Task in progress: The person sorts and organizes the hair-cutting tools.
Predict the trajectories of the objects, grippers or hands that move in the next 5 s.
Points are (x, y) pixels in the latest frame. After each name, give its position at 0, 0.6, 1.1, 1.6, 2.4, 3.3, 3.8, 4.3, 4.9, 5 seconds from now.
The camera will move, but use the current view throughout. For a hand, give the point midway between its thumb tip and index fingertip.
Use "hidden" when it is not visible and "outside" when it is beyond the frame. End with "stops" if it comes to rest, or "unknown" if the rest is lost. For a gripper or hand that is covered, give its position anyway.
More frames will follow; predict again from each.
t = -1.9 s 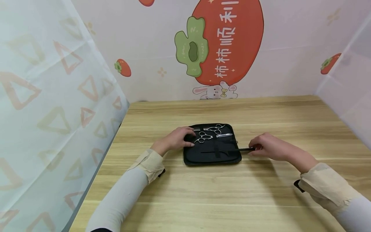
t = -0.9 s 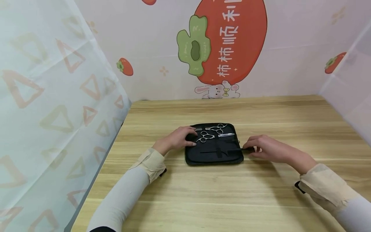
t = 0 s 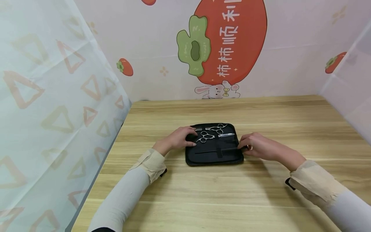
black tail comb: (221, 151) (216, 152) stops
right hand: (238, 152) (233, 152) (229, 152) (229, 154) (232, 153) (233, 152) (232, 129) (227, 126) (229, 123) (229, 123)

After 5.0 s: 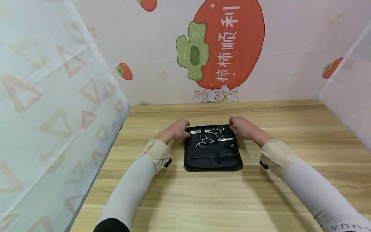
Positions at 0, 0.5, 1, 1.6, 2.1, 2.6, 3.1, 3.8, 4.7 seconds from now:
black zippered tool case: (213, 148) (213, 149) (213, 152) (214, 158) stops
left hand: (187, 130) (187, 131) (189, 136) (190, 145) (191, 155) (190, 165) (190, 167) (185, 158) (192, 159)
right hand: (228, 127) (231, 130) (234, 139) (238, 149) (240, 160) (241, 169) (235, 169) (235, 167) (238, 149)

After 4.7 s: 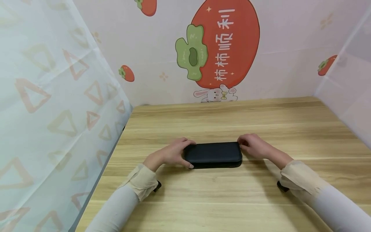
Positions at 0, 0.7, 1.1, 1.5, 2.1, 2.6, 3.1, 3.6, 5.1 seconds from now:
left hand: (192, 155) (197, 156) (197, 155) (197, 156) (197, 156) (197, 155) (197, 155) (197, 156) (203, 162)
right hand: (236, 145) (241, 150) (241, 151) (241, 151) (244, 157) (245, 166) (237, 171) (226, 171) (217, 172)

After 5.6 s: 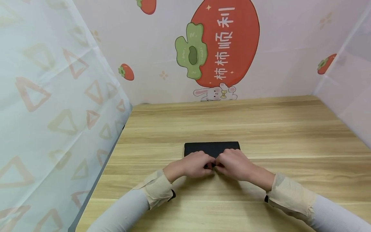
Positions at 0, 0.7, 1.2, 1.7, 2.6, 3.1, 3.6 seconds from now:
left hand: (211, 173) (212, 172) (208, 168) (199, 166) (176, 158) (175, 149) (177, 148)
right hand: (215, 170) (214, 156) stops

